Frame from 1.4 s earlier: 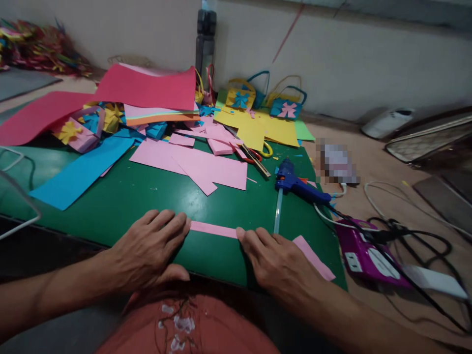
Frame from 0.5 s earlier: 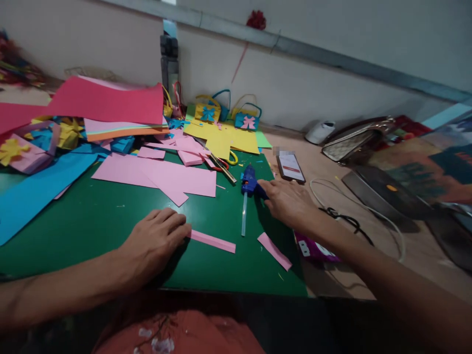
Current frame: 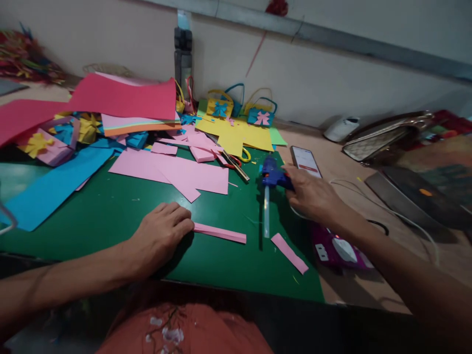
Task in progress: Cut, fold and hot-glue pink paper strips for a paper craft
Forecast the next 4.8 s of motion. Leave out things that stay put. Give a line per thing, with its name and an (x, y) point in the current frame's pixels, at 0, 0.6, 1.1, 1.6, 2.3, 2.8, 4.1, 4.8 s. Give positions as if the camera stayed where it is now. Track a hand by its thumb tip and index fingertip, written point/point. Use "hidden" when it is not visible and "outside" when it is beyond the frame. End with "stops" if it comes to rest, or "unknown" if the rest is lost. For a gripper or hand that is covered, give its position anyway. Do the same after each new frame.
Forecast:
folded pink paper strip: (210, 231) (214, 242) (215, 242) (200, 236) (201, 236) (204, 241) (217, 236) (216, 234)
blue hot glue gun: (274, 176) (255, 216) (268, 210) (273, 219) (258, 223) (268, 229) hidden (241, 273)
left hand: (188, 223)/(190, 231) (187, 225)/(194, 228) (201, 219)/(198, 226) (199, 227)/(199, 228) (196, 230)/(194, 224) (199, 226)/(205, 222) (210, 230)/(202, 235) (211, 230)/(203, 234)
right hand: (290, 188)/(279, 171) (254, 237)/(242, 226) (264, 229)/(253, 218) (268, 241)/(258, 228) (256, 243)/(247, 232) (266, 250)/(259, 241) unknown

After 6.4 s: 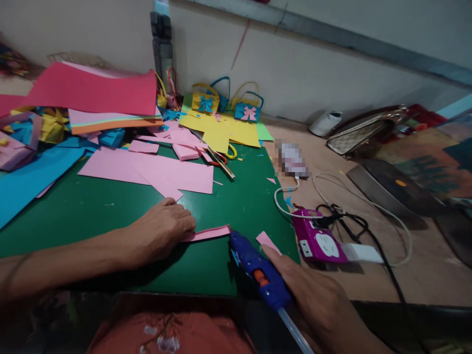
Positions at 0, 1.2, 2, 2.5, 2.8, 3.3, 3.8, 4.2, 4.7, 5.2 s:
folded pink paper strip: (199, 236) (194, 232) (186, 227) (189, 226) (190, 226) (196, 216) stops
blue hot glue gun: (258, 271) (224, 272) (219, 267) (217, 259) (215, 258) (205, 255) (190, 251) (188, 249) (183, 248) (184, 248)
left hand: (192, 228)/(183, 240) (173, 243)/(175, 238) (166, 239)/(175, 230) (158, 221)/(163, 209) (160, 215)/(159, 223) (163, 211)/(163, 219) (161, 209)/(168, 209) (158, 236)/(161, 227) (151, 230)/(164, 223) (149, 230)/(166, 222)
right hand: (282, 284)/(267, 246) (253, 278)/(226, 241) (250, 276)/(218, 235) (237, 265)/(213, 234) (236, 267)/(212, 233) (234, 260)/(203, 230) (225, 255)/(190, 226) (221, 251)/(188, 225) (210, 249)/(179, 226) (213, 249)/(180, 225)

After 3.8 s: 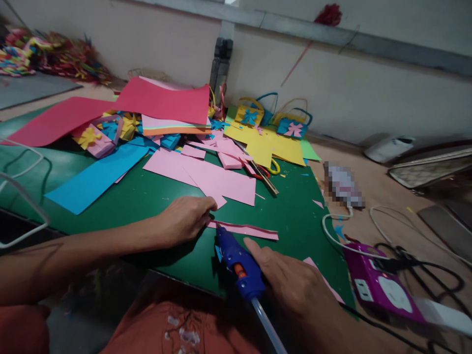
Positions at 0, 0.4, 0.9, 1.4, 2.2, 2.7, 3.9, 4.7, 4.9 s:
folded pink paper strip: (242, 229) (242, 228) (243, 228) (243, 228) (242, 228) (241, 229) (230, 229) (236, 231) (238, 233)
blue hot glue gun: (239, 264) (238, 262) (233, 260) (234, 260) (256, 268) (266, 269) (298, 206) (308, 214) (308, 214)
left hand: (208, 215)/(212, 215) (202, 240)/(204, 232) (197, 233)/(207, 228) (195, 232)/(208, 227) (200, 232)/(208, 231) (200, 234)/(207, 231) (194, 234)/(198, 231) (229, 262)/(228, 230) (231, 263)/(235, 231)
right hand: (274, 277)/(243, 239) (271, 272)/(241, 237) (258, 266)/(232, 236) (261, 267)/(233, 235) (287, 283)/(265, 245) (298, 287)/(278, 246) (308, 228)/(284, 214) (251, 237)/(246, 238) (249, 239)/(241, 233)

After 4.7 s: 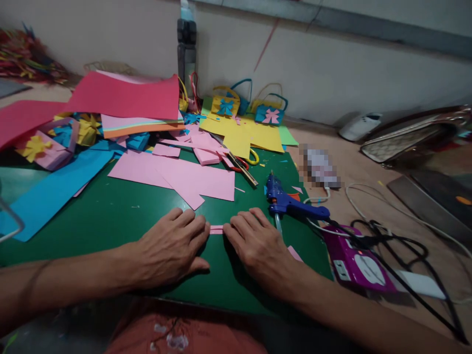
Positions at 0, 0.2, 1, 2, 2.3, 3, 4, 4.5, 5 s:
folded pink paper strip: (216, 229) (218, 231) (217, 234) (204, 232) (203, 233) hidden (249, 210) (263, 218) (264, 214)
left hand: (209, 263)/(208, 229) (211, 264)/(215, 229) (203, 240)/(205, 227) (139, 253)/(149, 232) (180, 239)/(178, 235) (216, 237)/(214, 246) (234, 227)/(221, 240) (254, 235)/(236, 250) (238, 218)/(231, 224)
right hand: (230, 234)/(227, 234) (229, 236)/(222, 230) (258, 230)/(244, 225) (242, 243)/(219, 231) (232, 241)/(218, 230) (237, 235)/(229, 240) (250, 219)/(242, 226) (258, 210)/(264, 239) (249, 206)/(255, 236)

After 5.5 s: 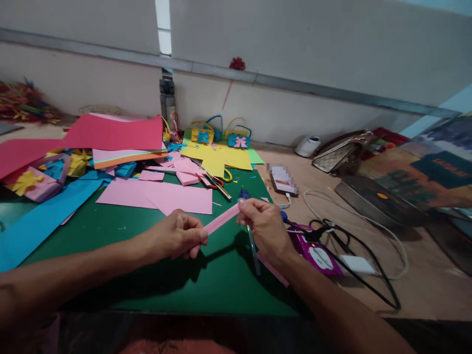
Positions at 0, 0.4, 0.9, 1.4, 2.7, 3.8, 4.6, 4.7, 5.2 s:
folded pink paper strip: (217, 223) (204, 237) (210, 223) (212, 222) (205, 217) (202, 215) (198, 219) stops
left hand: (214, 233)/(204, 247) (211, 219)/(205, 242) (220, 217)/(206, 230) (194, 180)/(191, 198) (207, 201)/(193, 220) (207, 213)/(210, 241) (208, 224)/(202, 234) (205, 223)/(201, 231) (211, 223)/(203, 235)
right hand: (242, 194)/(245, 215) (223, 223)/(219, 232) (207, 231)/(208, 251) (208, 232)/(208, 251) (220, 213)/(224, 236) (215, 229)/(219, 247) stops

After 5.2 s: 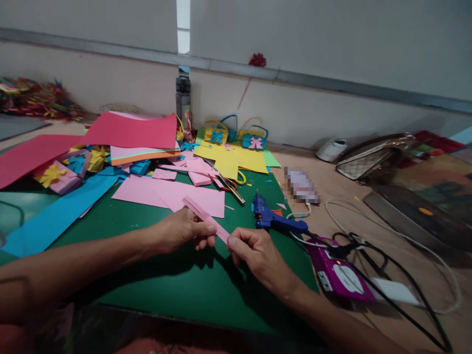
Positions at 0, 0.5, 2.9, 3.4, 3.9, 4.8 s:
folded pink paper strip: (209, 222) (212, 220) (200, 232) (200, 232) (200, 232) hidden
pink folded paper box: (200, 173) (200, 173) (186, 166) (211, 187) (218, 204) (213, 226)
narrow pink paper strip: (176, 168) (176, 168) (177, 157) (173, 174) (163, 189) (157, 188)
left hand: (224, 229)/(215, 241) (216, 227)/(210, 233) (181, 151)/(182, 140) (200, 191)/(196, 166) (163, 181)/(171, 170) (213, 219)/(215, 210)
right hand: (227, 236)/(234, 258) (230, 235)/(238, 258) (224, 187)/(228, 182) (215, 215)/(212, 209) (226, 221)/(226, 223) (226, 227)/(224, 215)

